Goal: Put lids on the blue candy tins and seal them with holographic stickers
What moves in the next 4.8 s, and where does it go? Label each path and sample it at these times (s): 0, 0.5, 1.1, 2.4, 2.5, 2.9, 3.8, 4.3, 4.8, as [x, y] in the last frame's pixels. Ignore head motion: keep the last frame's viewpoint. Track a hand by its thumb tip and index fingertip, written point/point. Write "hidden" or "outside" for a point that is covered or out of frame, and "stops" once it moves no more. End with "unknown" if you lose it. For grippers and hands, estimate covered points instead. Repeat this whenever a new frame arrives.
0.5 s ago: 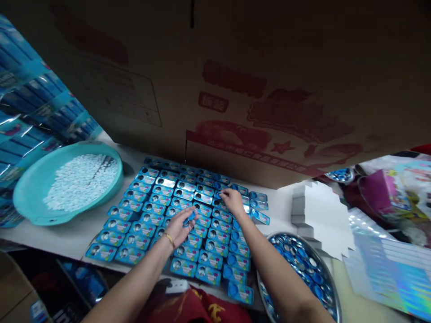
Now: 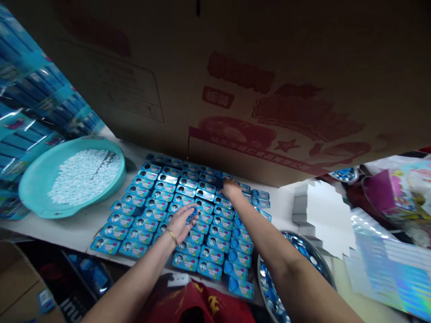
first handful of blue lids: [191, 218] [192, 225] [191, 229] [193, 249] [192, 248] [184, 245] [189, 240] hidden hidden
round blue lid: hidden hidden hidden [206, 237] [218, 224] [217, 220] hidden hidden hidden
left hand: [196, 210]/[197, 205] [198, 218]/[200, 212] [197, 220]/[198, 211] [200, 246]/[201, 225] [201, 241]/[201, 226] [191, 233]/[194, 226] [182, 218]/[196, 221] [183, 236]/[188, 231] [193, 245]/[197, 240]
right hand: [221, 193]/[225, 183] [220, 201]/[219, 200] [216, 201]/[217, 195] [206, 233]/[203, 233] [218, 224]/[215, 223] [216, 217]/[216, 217] [205, 231]/[205, 224] [219, 230]/[218, 224] [225, 232]/[227, 224]

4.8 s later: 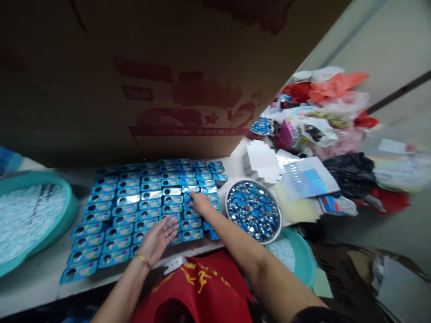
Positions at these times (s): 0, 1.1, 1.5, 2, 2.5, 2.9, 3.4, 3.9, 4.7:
second handful of blue lids: hidden [197, 214] [161, 226] [154, 231] [134, 247] [139, 247] [145, 238] [156, 237] [153, 243]
round blue lid: hidden hidden hidden [162, 220] [192, 216] [193, 207] [186, 198] hidden hidden
round blue lid: hidden hidden hidden hidden hidden hidden hidden [163, 223] [187, 214]
left hand: [168, 219]/[172, 215] [181, 209]/[193, 211] [161, 213]/[165, 212] [151, 218]/[159, 216] [132, 235]/[141, 230] [137, 234]/[146, 229] [143, 226]/[152, 223] [156, 223]/[162, 222] [157, 228]/[159, 225]
right hand: [195, 201]/[195, 195] [196, 213]/[193, 207] [168, 222]/[158, 218] [165, 219]/[160, 216] [193, 214]/[192, 211] [193, 210]/[191, 209] [189, 215]/[188, 205] [164, 222]/[159, 222] [188, 219]/[189, 218]

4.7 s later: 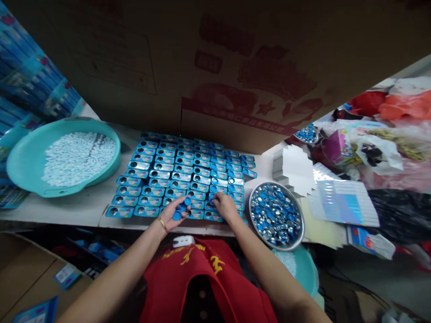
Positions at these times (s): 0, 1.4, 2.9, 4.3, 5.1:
second handful of blue lids: [181, 210] [177, 216] [161, 216] [168, 210] [174, 210]
left hand: [186, 198]/[188, 197] [182, 201]/[187, 200] [163, 202]/[168, 202] [171, 197]/[173, 196] [178, 194]/[180, 195]
right hand: [213, 200]/[213, 199] [202, 208]/[203, 202] [190, 201]/[190, 199] [195, 192]/[195, 189] [192, 186]/[190, 186]

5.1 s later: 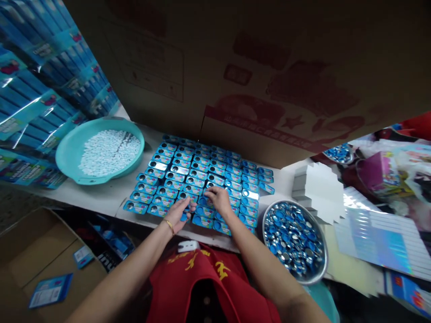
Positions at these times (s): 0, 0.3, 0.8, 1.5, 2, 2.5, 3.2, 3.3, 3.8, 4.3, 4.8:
round blue lid: [205, 194] [209, 185] hidden hidden hidden hidden hidden hidden hidden hidden hidden
round blue lid: hidden hidden hidden hidden [191, 207] [215, 174] hidden hidden hidden hidden hidden
left hand: [191, 198]/[192, 200] [187, 196]/[190, 197] [193, 196]/[194, 198] [181, 195]/[186, 196] [191, 200]/[192, 204] [179, 194]/[183, 199] [191, 191]/[194, 193] [190, 190]/[194, 192] [181, 191]/[188, 190] [178, 183]/[191, 183] [175, 176]/[184, 176]
right hand: [205, 192]/[203, 192] [208, 192]/[209, 185] [196, 199]/[193, 199] [205, 186]/[207, 180] [191, 214]/[189, 208] [214, 177]/[213, 175] [193, 197]/[190, 197] [199, 189]/[197, 189] [212, 170]/[214, 165] [190, 198]/[185, 198] [205, 173]/[202, 172]

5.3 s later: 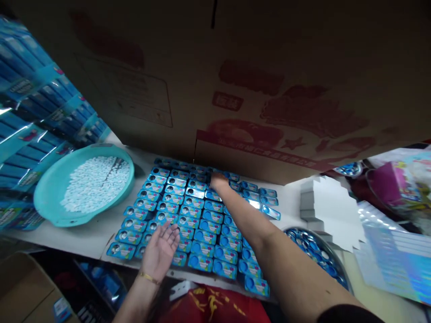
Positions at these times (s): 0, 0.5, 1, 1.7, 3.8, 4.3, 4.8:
third handful of blue lids: hidden hidden [300, 276] [267, 280] [164, 205] [168, 200] [173, 204]
left hand: [164, 228]/[170, 223] [170, 247]/[175, 241] [191, 258]/[195, 251] [269, 262]/[285, 274] [163, 192]/[168, 195] [168, 189]/[172, 192] [173, 192]/[178, 195]
right hand: [209, 187]/[211, 178] [282, 265]/[303, 263] [297, 272]/[296, 269] [269, 294]/[261, 281] [209, 178]/[212, 173] [167, 209]/[165, 208] [185, 206]/[185, 208]

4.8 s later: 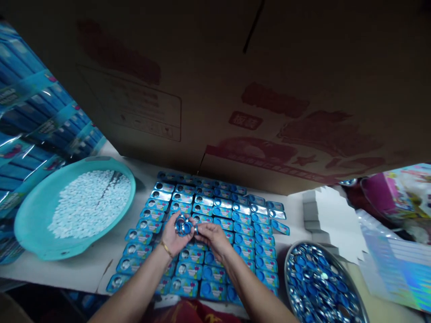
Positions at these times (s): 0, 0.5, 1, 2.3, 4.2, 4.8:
third handful of blue lids: [183, 225] [174, 226] [176, 223] [171, 221] [169, 230] [169, 243]
left hand: [183, 212]/[188, 215] [173, 213]/[177, 215] [174, 207]/[182, 208] [168, 205]/[177, 209] [179, 221]/[175, 218] [175, 227]/[176, 223]
right hand: [197, 229]/[197, 230] [222, 182]/[220, 179] [208, 187]/[208, 183] [181, 199]/[178, 195] unknown

